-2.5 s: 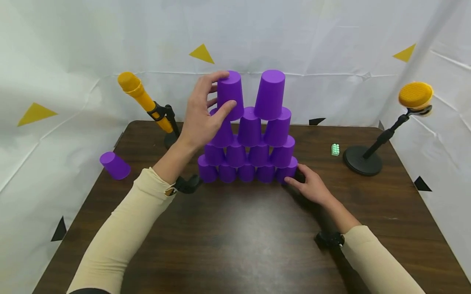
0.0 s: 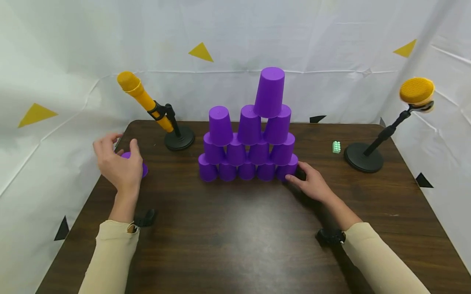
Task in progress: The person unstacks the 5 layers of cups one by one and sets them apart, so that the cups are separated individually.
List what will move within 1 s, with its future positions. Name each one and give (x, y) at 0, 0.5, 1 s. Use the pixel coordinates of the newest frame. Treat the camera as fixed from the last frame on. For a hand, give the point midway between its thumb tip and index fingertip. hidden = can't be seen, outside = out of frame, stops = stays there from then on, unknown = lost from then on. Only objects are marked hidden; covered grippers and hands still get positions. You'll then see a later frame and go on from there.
left hand: (136, 137) (232, 94) (274, 86)

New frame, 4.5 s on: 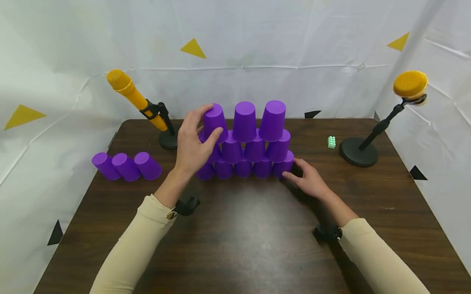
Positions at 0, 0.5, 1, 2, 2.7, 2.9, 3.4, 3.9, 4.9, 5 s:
purple plastic cup: (215, 123) (184, 129) (169, 159) (168, 164) stops
purple plastic cup: (244, 122) (244, 122) (244, 122) (244, 122) (244, 122) (245, 120) (242, 121) (158, 147) (101, 183) (101, 184)
left hand: (221, 119) (188, 126) (174, 155) (171, 156) (235, 118) (250, 117) (248, 119) (162, 145) (105, 179) (104, 180)

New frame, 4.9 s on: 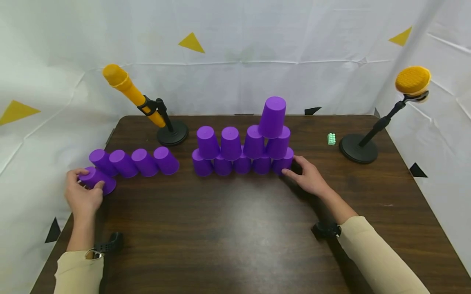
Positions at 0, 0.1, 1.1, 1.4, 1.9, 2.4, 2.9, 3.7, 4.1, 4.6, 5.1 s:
purple plastic cup: (272, 117) (272, 117) (272, 117) (272, 117) (275, 116) (253, 119) (153, 163) (119, 181) (119, 182) (118, 181) (117, 179)
left hand: (103, 176) (102, 177) (199, 129) (263, 118) (279, 115) (257, 120) (158, 161) (124, 176) (124, 177) (139, 157) (204, 140)

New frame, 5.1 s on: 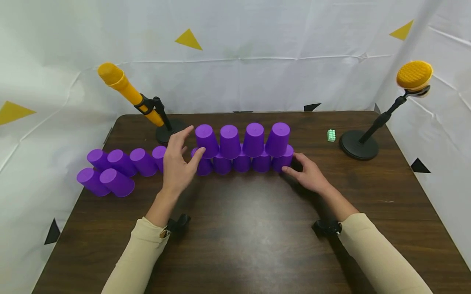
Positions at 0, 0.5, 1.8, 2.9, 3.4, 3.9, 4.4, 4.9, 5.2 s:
purple plastic cup: (207, 141) (206, 141) (137, 182) hidden (134, 177) stops
purple plastic cup: (230, 141) (230, 141) (230, 141) (230, 141) (230, 141) (231, 142) (194, 153) (163, 176) (162, 177)
left hand: (202, 138) (211, 138) (143, 178) (162, 160) (228, 142) (236, 139) (200, 151) (168, 173) (168, 175)

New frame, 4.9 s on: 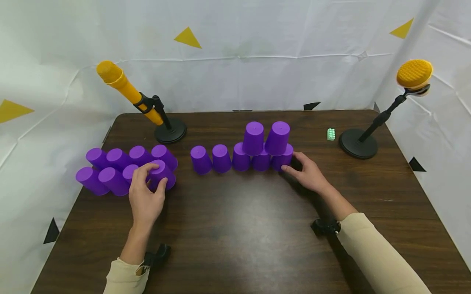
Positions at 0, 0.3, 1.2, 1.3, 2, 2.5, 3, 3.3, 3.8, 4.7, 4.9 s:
purple plastic cup: (253, 139) (253, 139) (253, 139) (253, 139) (254, 137) (250, 140) (173, 171) (102, 198) (86, 206) (87, 202) (87, 202)
left hand: (168, 172) (167, 174) (165, 166) (171, 161) (257, 138) (255, 139) (176, 170) (108, 195) (91, 200) (84, 193) (120, 181)

